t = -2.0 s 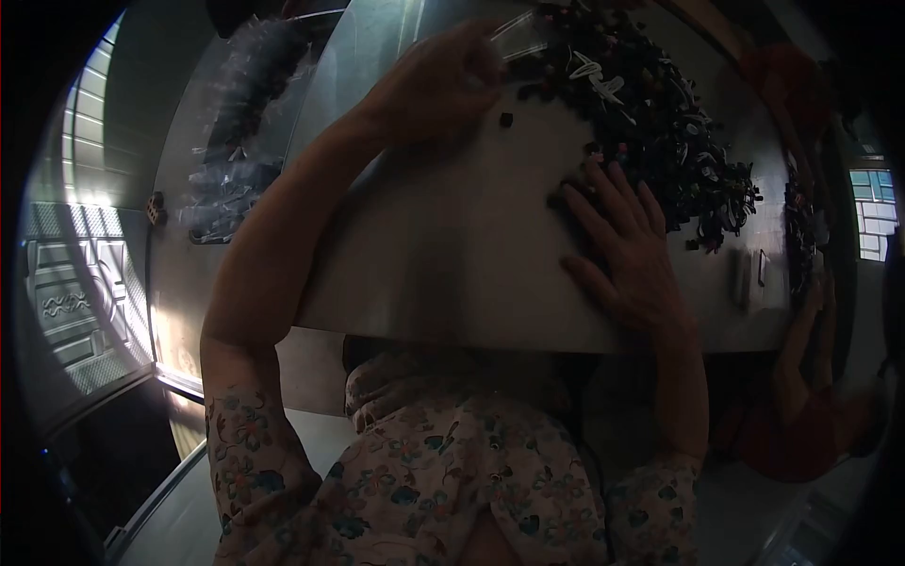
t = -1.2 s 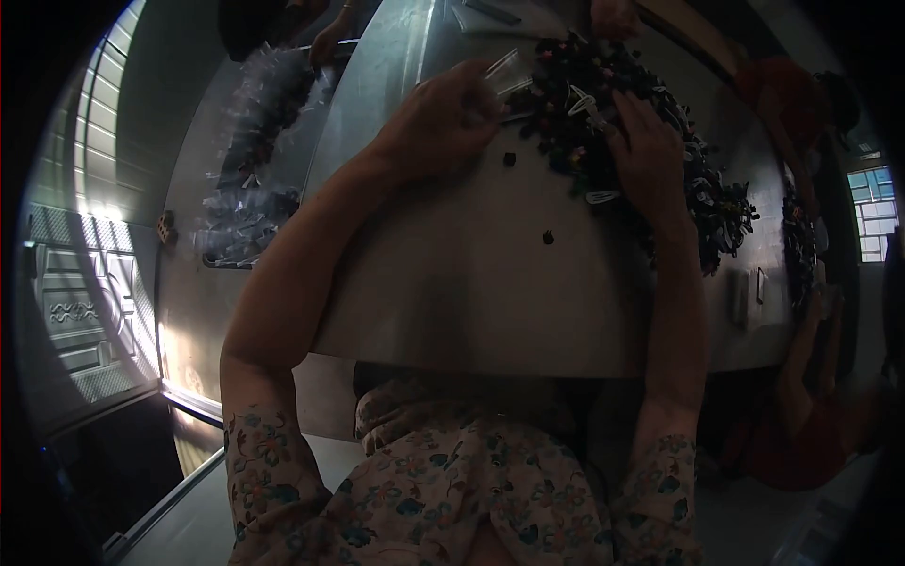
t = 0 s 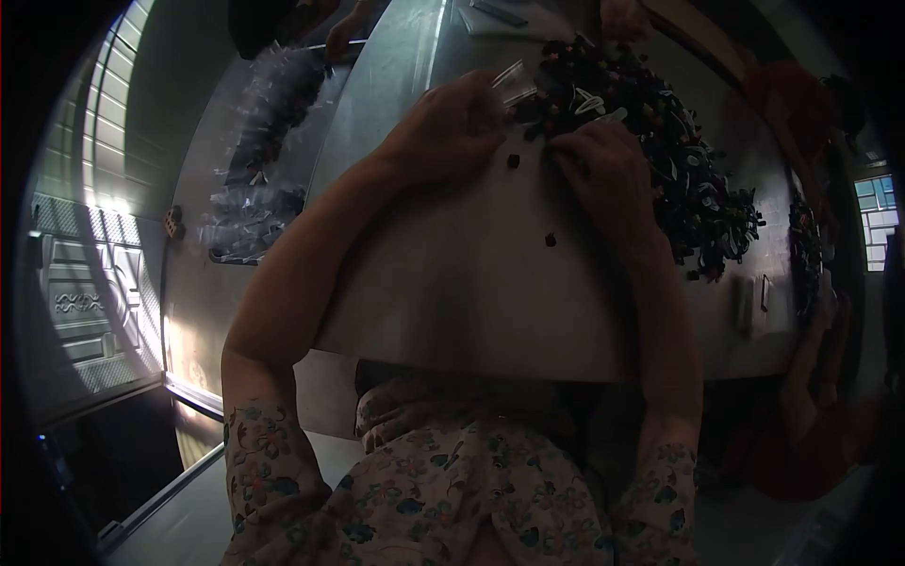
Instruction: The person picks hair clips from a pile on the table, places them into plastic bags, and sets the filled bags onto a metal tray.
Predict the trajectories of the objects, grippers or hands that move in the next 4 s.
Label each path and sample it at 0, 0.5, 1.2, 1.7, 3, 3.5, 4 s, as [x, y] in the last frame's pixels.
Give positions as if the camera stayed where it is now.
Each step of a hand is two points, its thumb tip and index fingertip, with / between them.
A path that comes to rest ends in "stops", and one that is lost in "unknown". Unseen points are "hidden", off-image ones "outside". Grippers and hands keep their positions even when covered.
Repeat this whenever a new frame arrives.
clear plastic bag: [511, 91] [530, 118] [518, 99] [511, 88] [526, 113] [547, 145] [541, 127]
small black claw clip: [513, 161] [513, 161] [513, 161] [513, 161] [549, 156] hidden hidden
left hand: [497, 135]/[500, 101] [510, 149]/[525, 91] [505, 139]/[511, 81] [504, 137]/[508, 90] [517, 145]/[539, 85] [532, 176]/[557, 116] [519, 168]/[525, 142]
right hand: [563, 156]/[562, 144] [573, 149]/[583, 127] [566, 186]/[568, 172] [564, 239]/[564, 222] [558, 167]/[556, 151] [566, 161]/[571, 141] [640, 147]/[650, 118]

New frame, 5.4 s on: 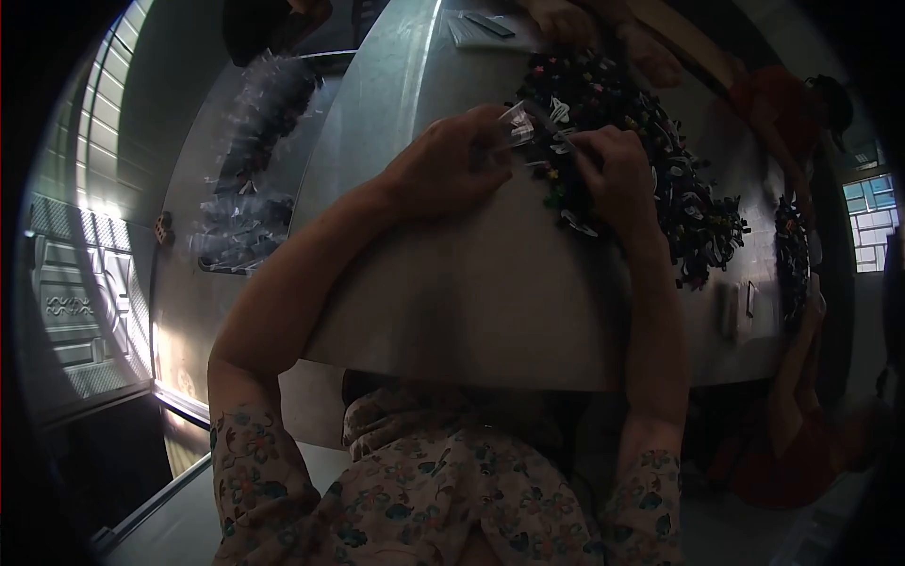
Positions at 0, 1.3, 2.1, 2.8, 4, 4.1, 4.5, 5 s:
clear plastic bag: [518, 133] [543, 167] [535, 181] [545, 144] [289, 225] [290, 226] [287, 222] hidden
left hand: [501, 170]/[499, 152] [520, 188]/[537, 148] [532, 218]/[552, 174] [516, 147]/[511, 141] [281, 201]/[272, 200] [281, 204]/[268, 199] [277, 212]/[253, 197] [296, 216]/[293, 210]
right hand: [580, 151]/[577, 138] [563, 181]/[561, 154] [563, 167]/[560, 165] [565, 157]/[554, 145] [498, 215]/[478, 201] [498, 216]/[479, 201] [499, 213]/[484, 199] [492, 212]/[488, 203]

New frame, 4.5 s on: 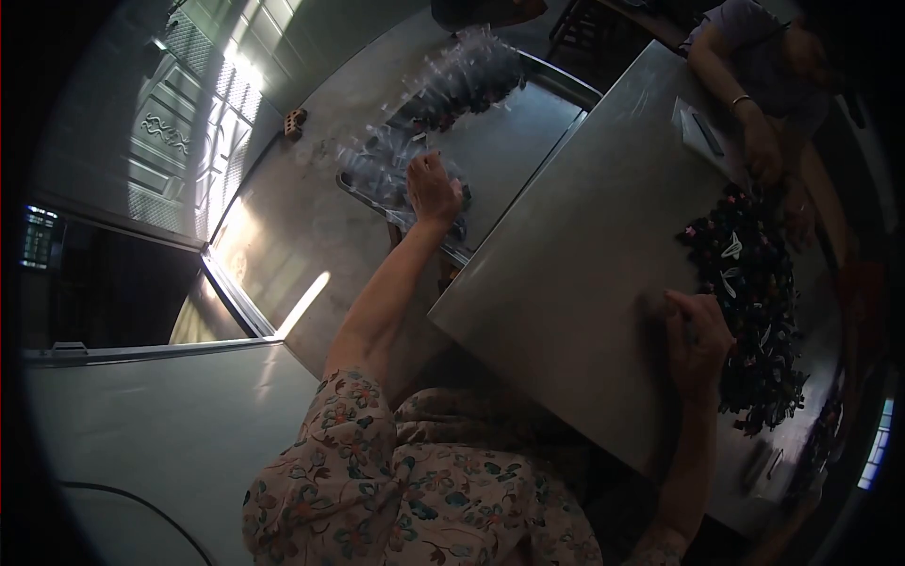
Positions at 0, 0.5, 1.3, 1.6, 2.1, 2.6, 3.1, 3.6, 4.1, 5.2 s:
clear plastic bag: hidden hidden [766, 471] [766, 471] [771, 488] [811, 497] [829, 387] [735, 280] [721, 281] [729, 275]
left hand: [452, 181]/[440, 154] [452, 191]/[451, 183] [461, 154]/[464, 144] [595, 126]/[599, 115] [727, 270]/[740, 263] [719, 312]/[729, 306] [731, 314]/[738, 294] [726, 297]/[718, 301] [713, 284]/[701, 288] [715, 313]/[699, 298]
right hand: [675, 312]/[673, 296] [675, 310]/[678, 303] [816, 428]/[819, 423] [782, 488]/[786, 495] [784, 489]/[784, 491] [807, 504]/[809, 504] [844, 384]/[844, 370] [762, 302]/[763, 284] [715, 315]/[737, 300] [722, 308]/[745, 278]

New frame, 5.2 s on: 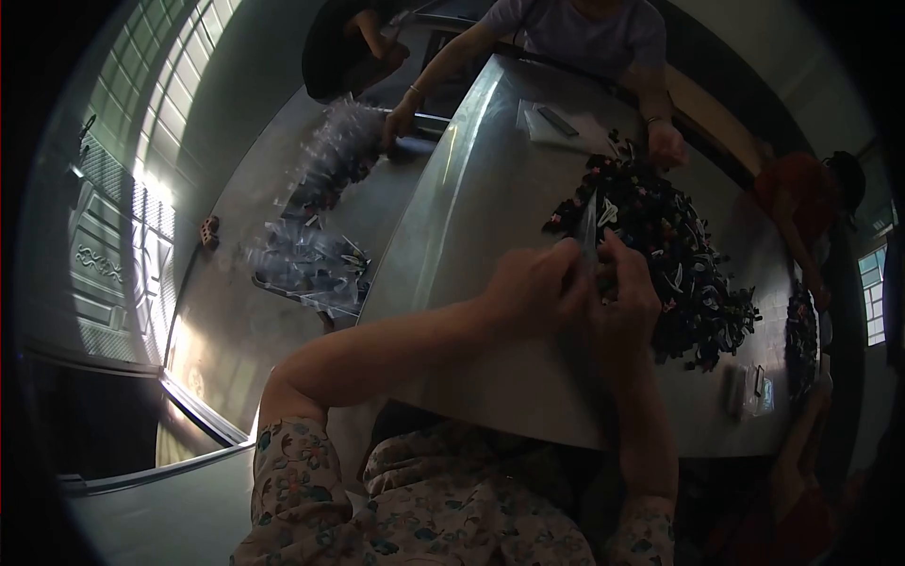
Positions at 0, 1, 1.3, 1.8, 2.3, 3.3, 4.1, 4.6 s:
clear plastic bag: [588, 241] [581, 252] [604, 277] [615, 310] [605, 295] [579, 284] [583, 284] [575, 276]
left hand: [587, 280]/[566, 274] [580, 291]/[563, 290] [580, 303]/[566, 300] [598, 332]/[643, 260] [584, 296]/[614, 253] [570, 303]/[594, 255] [562, 312]/[598, 256] [560, 297]/[591, 248]
right hand: [597, 272]/[607, 235] [586, 276]/[607, 256] [611, 269]/[615, 260] [602, 289]/[598, 266] [594, 297]/[591, 264] [617, 302]/[602, 277] [589, 312]/[585, 305] [586, 309]/[584, 296]

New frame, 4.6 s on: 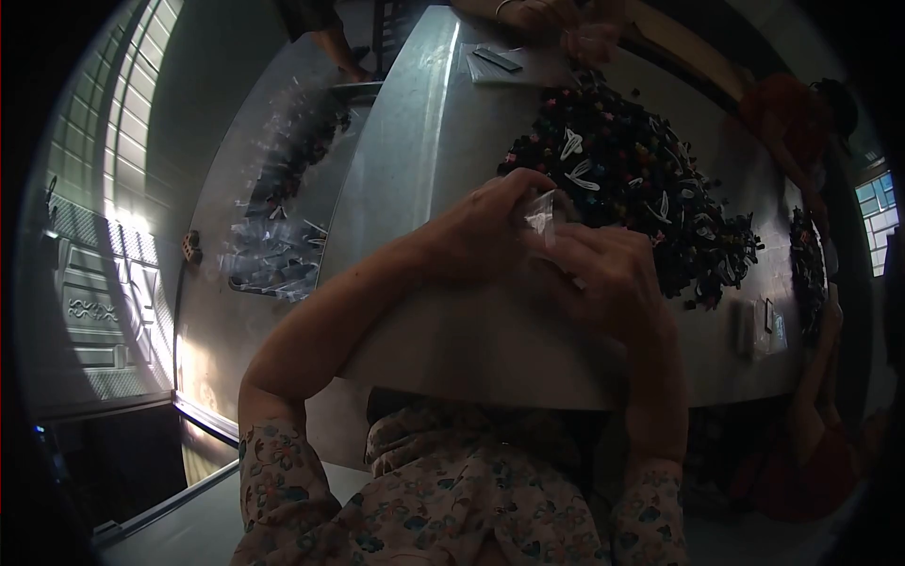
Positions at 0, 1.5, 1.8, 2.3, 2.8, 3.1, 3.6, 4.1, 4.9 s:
clear plastic bag: [537, 218] [524, 179] [524, 178] [525, 179] [524, 180] [525, 180] [536, 198] [522, 174] [528, 187]
left hand: [521, 245]/[549, 184] [510, 214]/[530, 166] [510, 214]/[529, 167] [511, 215]/[528, 167] [516, 214]/[536, 161] [523, 211]/[533, 167] [523, 219]/[538, 173] [513, 211]/[530, 154] [522, 215]/[535, 168]
right hand: [546, 255]/[539, 240] [583, 204]/[581, 189] [572, 203]/[573, 191] [567, 203]/[570, 190] [566, 200]/[569, 192] [590, 200]/[588, 182] [561, 213]/[555, 196] [556, 205]/[560, 196] [546, 207]/[549, 191]

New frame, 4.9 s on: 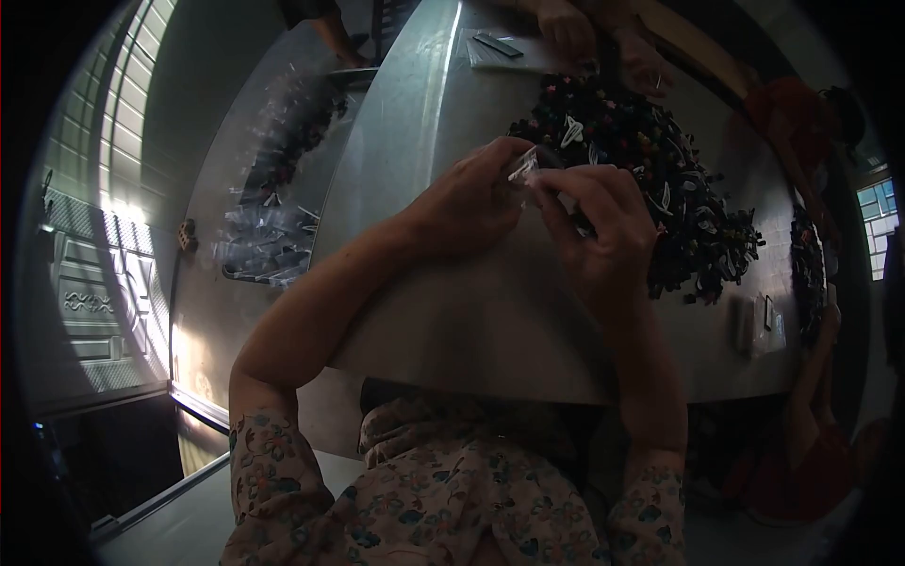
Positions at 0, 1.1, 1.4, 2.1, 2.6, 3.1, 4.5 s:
clear plastic bag: [526, 173] [528, 168] [528, 168] [526, 168] [527, 169] [524, 168] [543, 212]
pair of white snap clips: hidden [598, 163] [592, 163] [592, 161] [606, 159] [560, 172] hidden
left hand: [520, 202]/[534, 153] [513, 201]/[533, 153] [514, 201]/[532, 152] [510, 201]/[531, 153] [511, 198]/[530, 150] [518, 201]/[532, 145] [535, 252]/[559, 182]
right hand: [545, 193]/[549, 176] [623, 171]/[622, 159] [612, 177]/[611, 163] [604, 170]/[603, 160] [630, 171]/[623, 165] [592, 195]/[583, 176] [565, 206]/[561, 192]

